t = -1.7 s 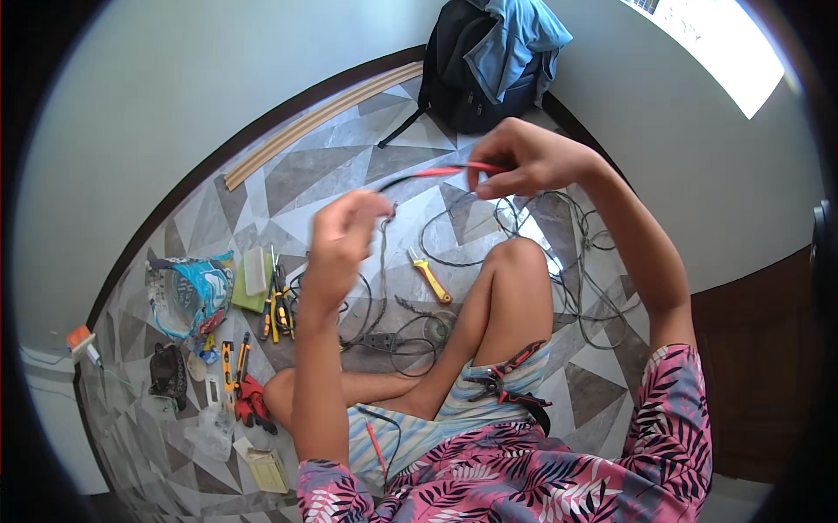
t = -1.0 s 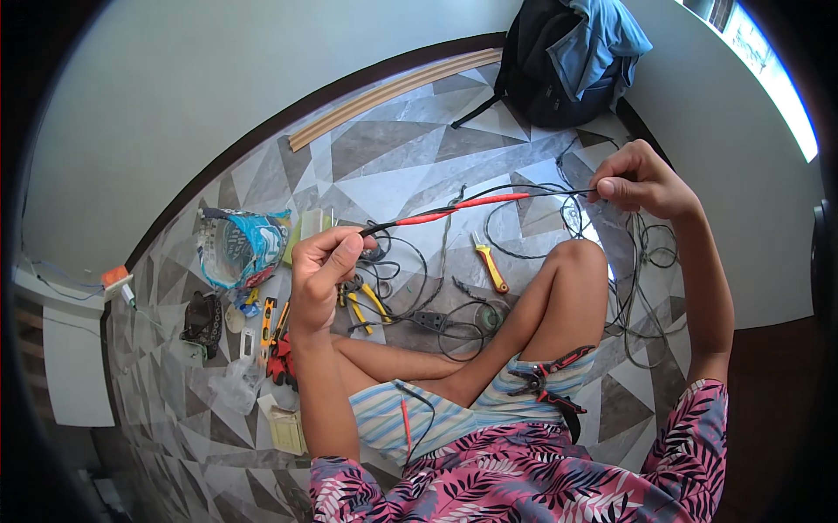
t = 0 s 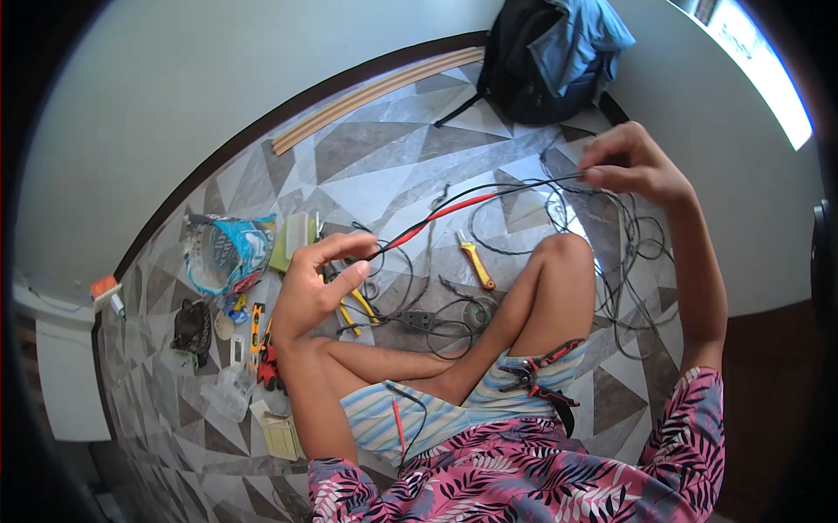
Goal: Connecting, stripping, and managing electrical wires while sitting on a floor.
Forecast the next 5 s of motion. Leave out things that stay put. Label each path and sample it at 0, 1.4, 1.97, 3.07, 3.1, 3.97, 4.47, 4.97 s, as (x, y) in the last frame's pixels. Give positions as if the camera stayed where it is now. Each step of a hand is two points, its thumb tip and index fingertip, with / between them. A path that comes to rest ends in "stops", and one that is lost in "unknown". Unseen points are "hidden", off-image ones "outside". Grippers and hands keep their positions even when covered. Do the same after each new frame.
long black twisted cable with red sleeves: (484, 194) (570, 206) (613, 157) (594, 74) (599, 80) (588, 118) (589, 134) (584, 154)
left hand: (368, 268)/(373, 242) (542, 187)/(533, 184) (404, 155)/(389, 129) (428, 65)/(429, 102) (367, 63)/(362, 101) (268, 175)/(274, 183) (572, 115)/(557, 125) (331, 174)/(319, 156)
right hand: (590, 179)/(584, 179) (559, 196)/(559, 186) (619, 157)/(621, 151) (653, 109)/(655, 123) (673, 110)/(674, 127) (686, 129)/(684, 145) (607, 123)/(607, 125) (657, 142)/(657, 144)

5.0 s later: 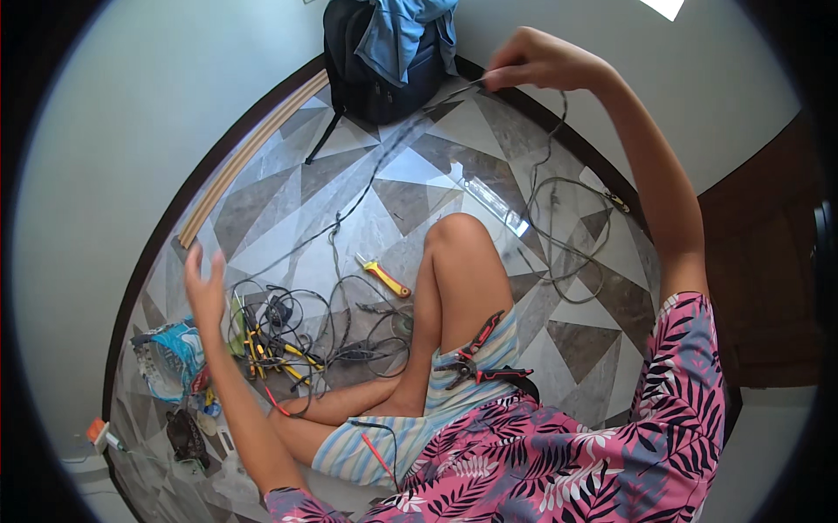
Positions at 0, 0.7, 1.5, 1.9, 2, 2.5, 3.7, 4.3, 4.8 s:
long black twisted cable with red sleeves: (399, 137) (366, 121) (367, 200) (346, 183) (340, 196) (349, 188) (290, 316) (285, 319) (282, 320)
left hand: (199, 269)/(185, 256) (145, 309)/(140, 306) (301, 233)/(309, 225) (285, 280)/(284, 267) (297, 291)/(292, 276) (264, 207)/(274, 234) (393, 344)/(385, 333) (368, 341)/(366, 330) (368, 325)/(364, 318)
right hand: (471, 83)/(479, 84) (508, 80)/(519, 90) (459, 174)/(417, 113) (456, 123)/(440, 117) (454, 139)/(437, 139) (425, 211)/(423, 211) (456, 310)/(430, 304) (422, 282)/(425, 284) (431, 286)/(431, 279)

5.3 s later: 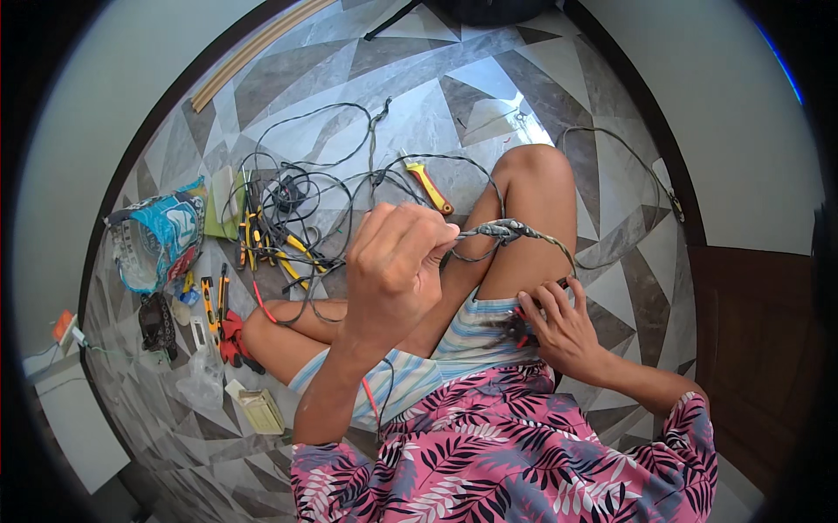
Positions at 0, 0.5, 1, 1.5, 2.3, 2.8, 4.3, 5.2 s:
long black twisted cable with red sleeves: (327, 203) (332, 208) (335, 198) (373, 178) (347, 192) (325, 199) (314, 219) (310, 222)
red and black wire stripper: (526, 327) (507, 341) (524, 261) (610, 196) (591, 219) (574, 214) (521, 341) (521, 341)
left hand: (441, 237)/(445, 233) (454, 256)/(466, 245) (500, 240)/(503, 233) (603, 154)/(611, 155) (524, 232)/(529, 228) (518, 231)/(516, 227) (473, 251)/(481, 248) (482, 256)/(485, 260)
right hand: (542, 334)/(528, 295) (495, 376)/(480, 344) (502, 291)/(498, 256) (593, 195)/(592, 187) (541, 229)/(556, 191) (527, 226)/(542, 201) (491, 236)/(494, 228) (481, 240)/(496, 229)

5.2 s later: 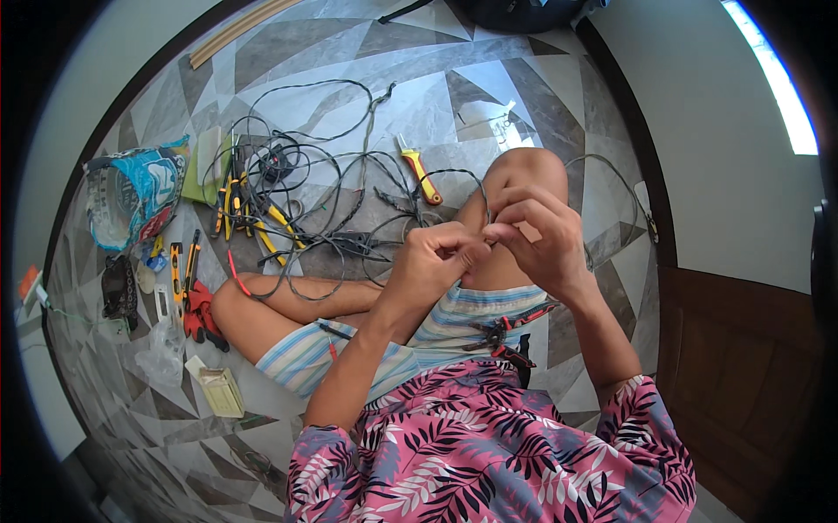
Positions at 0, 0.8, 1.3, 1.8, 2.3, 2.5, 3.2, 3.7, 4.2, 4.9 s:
long black twisted cable with red sleeves: (314, 187) (312, 192) (316, 190) (339, 175) (356, 174) (347, 166) (328, 184) (323, 188) (318, 188) (326, 194)
left hand: (483, 245)/(484, 250) (466, 216)/(475, 224) (473, 221)/(479, 228) (466, 232)/(474, 240) (402, 188)/(412, 191) (421, 175)/(439, 180) (476, 225)/(478, 230) (445, 198)/(447, 199) (452, 208)/(459, 219) (434, 196)/(445, 187)
right hand: (487, 228)/(504, 219) (492, 229)/(491, 210) (491, 215)/(489, 195) (483, 248)/(477, 235) (456, 244)/(467, 232) (496, 253)/(504, 242) (501, 201)/(508, 189) (490, 246)/(501, 237) (493, 215)/(498, 209) (503, 359)/(525, 317)

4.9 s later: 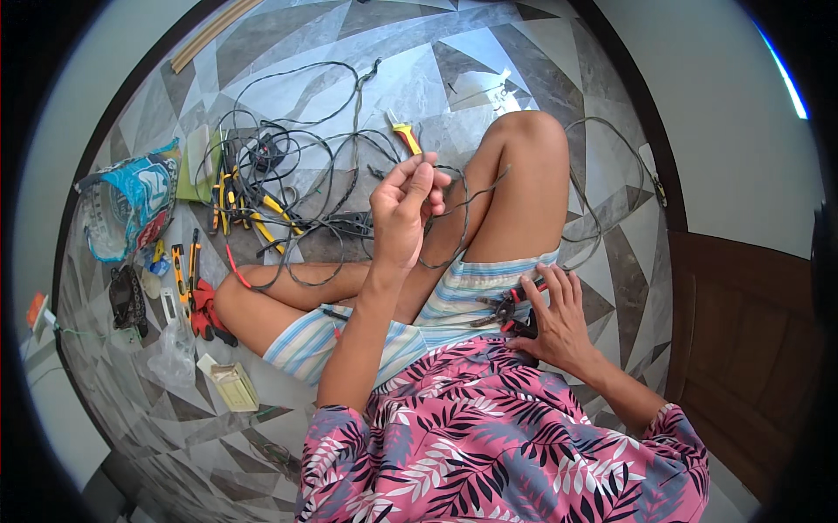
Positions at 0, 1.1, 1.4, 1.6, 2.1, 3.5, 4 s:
long black twisted cable with red sleeves: (312, 177) (301, 175) stops
red and black wire stripper: (513, 309) (520, 164) (509, 159) (513, 154) (505, 138) (484, 212) (488, 205)
left hand: (424, 167)/(436, 157) (455, 202)/(460, 203) (453, 202)/(447, 207) (442, 193)/(445, 204) (434, 208)/(435, 213) (435, 181)/(436, 187) (436, 176)/(434, 183)
right hand: (513, 334)/(533, 289) (471, 195)/(476, 169) (467, 186)/(473, 165) (465, 182)/(468, 157) (478, 169)/(473, 161) (474, 245)/(460, 232) (478, 233)/(477, 218)

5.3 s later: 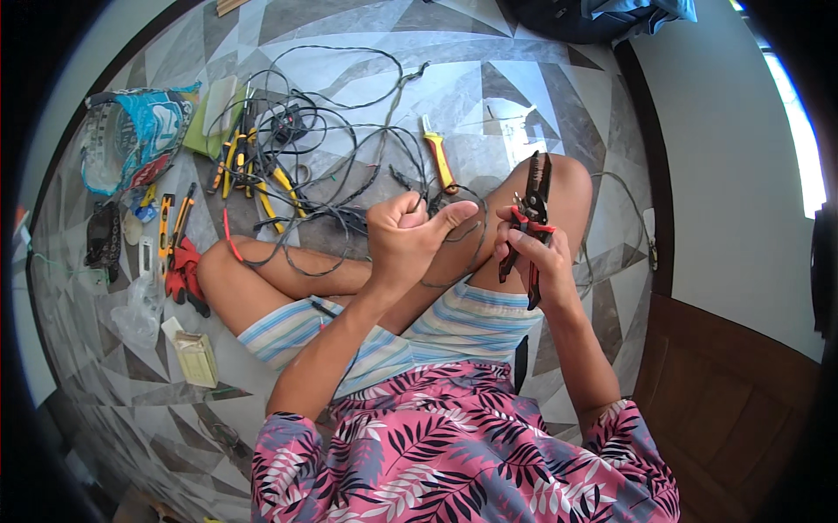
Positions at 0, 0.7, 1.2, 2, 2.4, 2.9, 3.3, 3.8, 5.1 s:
long black twisted cable with red sleeves: (327, 160) (322, 157) (326, 157) (345, 157) (331, 153) (333, 157) (329, 160) (320, 160) (334, 162)
red and black wire stripper: (532, 220) (526, 183) (523, 222) (525, 275) (509, 234) (508, 251) (545, 233) (538, 202) (505, 263)
left hand: (458, 205)/(403, 230) (469, 249)/(460, 228) (446, 213)/(447, 194) (388, 240)/(387, 219) (448, 240)/(447, 231) (450, 226)/(446, 213) (460, 244)/(457, 231) (456, 239)/(456, 230) (472, 225)/(473, 218)
right hand: (516, 229)/(504, 212) (479, 203)/(486, 176) (514, 253)/(487, 233) (536, 278)/(545, 216) (532, 260)/(532, 203) (490, 274)/(474, 255) (498, 233)/(512, 193) (498, 225)/(502, 191) (488, 292)/(468, 271)

